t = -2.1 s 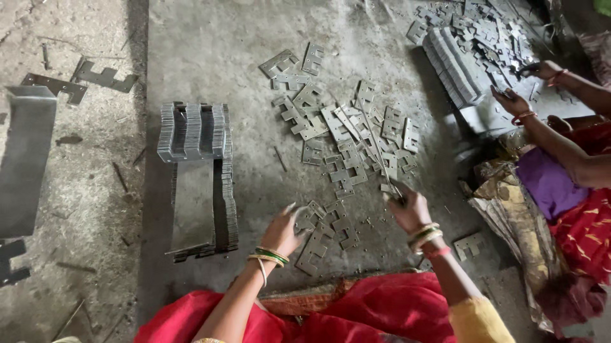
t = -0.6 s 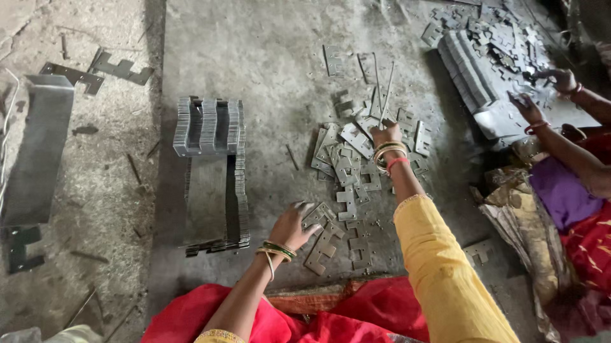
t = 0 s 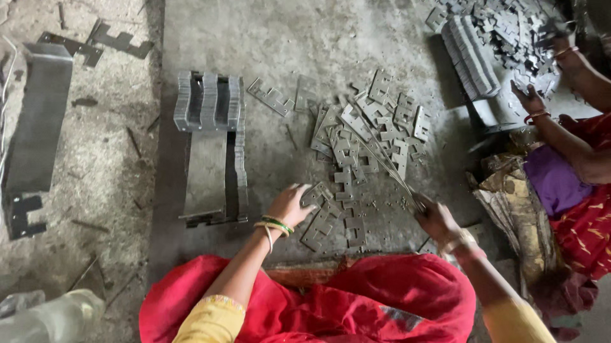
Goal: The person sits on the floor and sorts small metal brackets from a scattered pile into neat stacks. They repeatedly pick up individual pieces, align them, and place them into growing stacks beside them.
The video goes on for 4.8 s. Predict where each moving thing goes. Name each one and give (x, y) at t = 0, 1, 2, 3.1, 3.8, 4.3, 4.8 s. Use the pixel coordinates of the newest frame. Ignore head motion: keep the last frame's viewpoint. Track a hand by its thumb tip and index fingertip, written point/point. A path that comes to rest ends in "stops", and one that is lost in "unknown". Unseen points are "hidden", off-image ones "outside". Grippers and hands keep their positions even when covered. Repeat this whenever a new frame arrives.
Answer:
bent metal wire: (384, 160) (400, 203) (423, 183) (403, 135) (451, 176) (420, 176) (420, 176)
right hand: (411, 209)/(412, 191) (445, 243)/(436, 219) (428, 235)/(439, 218) (391, 165)/(403, 156) (455, 229)/(467, 213) (429, 216)/(438, 207) (450, 225)/(455, 223)

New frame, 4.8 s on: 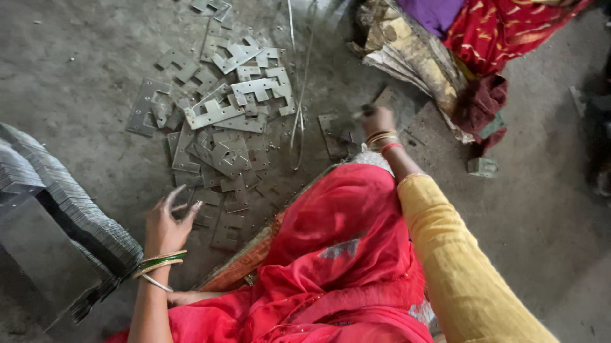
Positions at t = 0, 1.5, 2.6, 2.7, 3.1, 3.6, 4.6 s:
bunch of E-shaped metal plates: hidden (186, 185) (177, 183) (173, 182) (166, 186) stops
left hand: (198, 204)/(182, 185) (168, 182)/(197, 168) (166, 180)/(164, 171) (166, 184)/(163, 171) (140, 188)/(144, 169) (142, 193)/(152, 179) (160, 189)/(152, 182)
right hand: (359, 115)/(364, 109) (331, 135)/(346, 126) (221, 155)/(233, 142) (222, 167)/(224, 152) (214, 155)/(210, 142) (276, 99)/(288, 85) (238, 104)/(240, 95)

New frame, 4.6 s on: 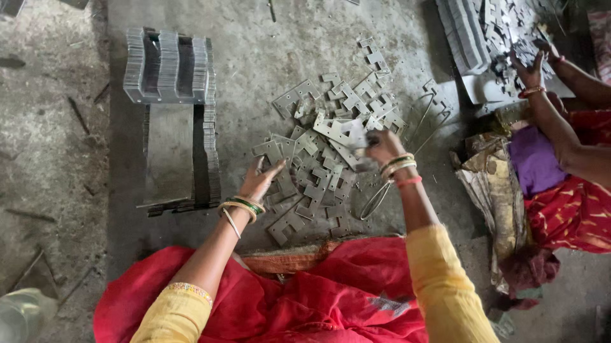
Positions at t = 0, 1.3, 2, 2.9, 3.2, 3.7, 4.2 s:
E-shaped metal plate: (334, 129) (312, 148) hidden hidden hidden hidden hidden
left hand: (281, 164)/(264, 155) (278, 156)/(270, 146) (278, 153)/(267, 145) (278, 154)/(278, 145) (279, 154)/(285, 146) (281, 153)/(280, 147) (274, 150)/(271, 151)
right hand: (362, 141)/(363, 135) (334, 145)/(327, 127) (348, 183)/(353, 172) (349, 152)/(354, 145) (343, 169)/(371, 164) (357, 157)/(356, 149) (336, 155)/(357, 151)

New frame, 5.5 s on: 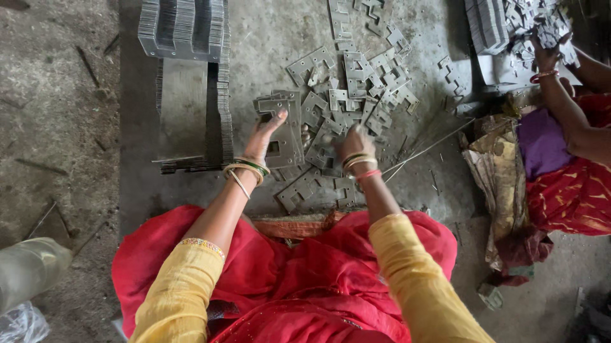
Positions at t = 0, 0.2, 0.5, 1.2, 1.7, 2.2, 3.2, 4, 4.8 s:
left hand: (279, 117)/(272, 110) (282, 115)/(278, 112) (285, 114)/(274, 109) (257, 109)/(277, 107) (292, 128)/(291, 122) (289, 120)/(288, 119) (291, 128)/(289, 122) (276, 111)/(283, 107) (259, 98)/(260, 86)
right hand: (330, 139)/(354, 130) (330, 146)/(353, 136) (352, 146)/(354, 145) (350, 147)/(348, 131) (324, 152)/(358, 141) (349, 165)/(363, 151) (352, 141)/(358, 136) (309, 196)/(298, 177) (317, 203)/(317, 179)

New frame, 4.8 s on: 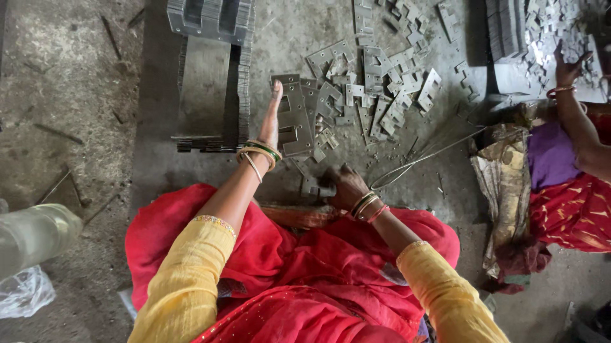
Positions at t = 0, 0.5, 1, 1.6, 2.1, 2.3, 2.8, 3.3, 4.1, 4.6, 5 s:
bunch of E-shaped metal plates: (293, 116) (294, 116) (298, 124) (291, 111) (310, 99) (296, 103) (289, 113) (301, 103) (277, 102) (259, 101) (217, 104)
E-shaped metal plate: hidden hidden hidden (339, 84) (331, 77) (332, 54) outside (312, 99) hidden hidden hidden
E-shaped metal plate: (320, 187) (328, 169) hidden hidden hidden hidden hidden hidden hidden hidden hidden
left hand: (277, 92)/(278, 81) (282, 95)/(289, 87) (285, 97)/(293, 93) (284, 91)/(294, 98) (306, 90)/(288, 96) (273, 92)/(287, 66) (259, 90)/(268, 72) (264, 71)/(273, 71) (290, 90)/(270, 79) (227, 118)/(252, 83) (216, 66)/(197, 63)
right hand: (325, 200)/(326, 177) (337, 166)/(342, 165) (332, 109)/(323, 93) (348, 99)/(354, 87) (337, 91)/(340, 83) (337, 77)/(341, 72) outside (327, 113)/(332, 101) (294, 128)/(300, 105) (249, 116)/(278, 70) (232, 120)/(246, 73)

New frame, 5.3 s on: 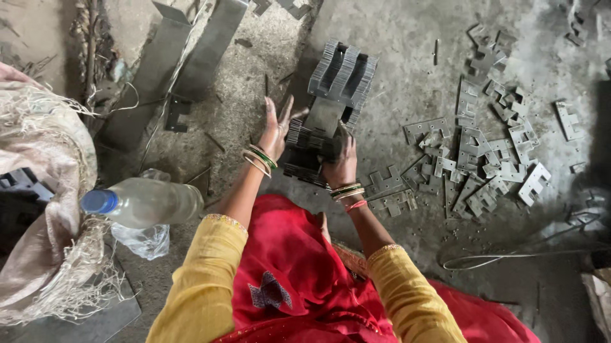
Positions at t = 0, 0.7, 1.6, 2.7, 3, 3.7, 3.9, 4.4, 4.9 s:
bunch of E-shaped metal plates: (313, 141) (313, 136) (335, 101) (333, 104) (332, 104) (330, 105) (332, 107) (334, 105) (299, 117)
left hand: (268, 105)/(293, 100) (296, 134)/(296, 117) (319, 102)/(306, 89) (317, 94)/(301, 91) (315, 94)/(300, 92) (316, 95)/(300, 82) (315, 97)/(294, 76) (314, 101)/(322, 98) (170, 48)/(166, 39)
right hand: (321, 157)/(340, 121) (319, 154)/(330, 127) (339, 118)/(372, 99) (352, 114)/(361, 109) (348, 113)/(358, 109) (347, 113)/(357, 111) (347, 113)/(357, 111) (349, 116)/(360, 113) (344, 127)/(353, 116)

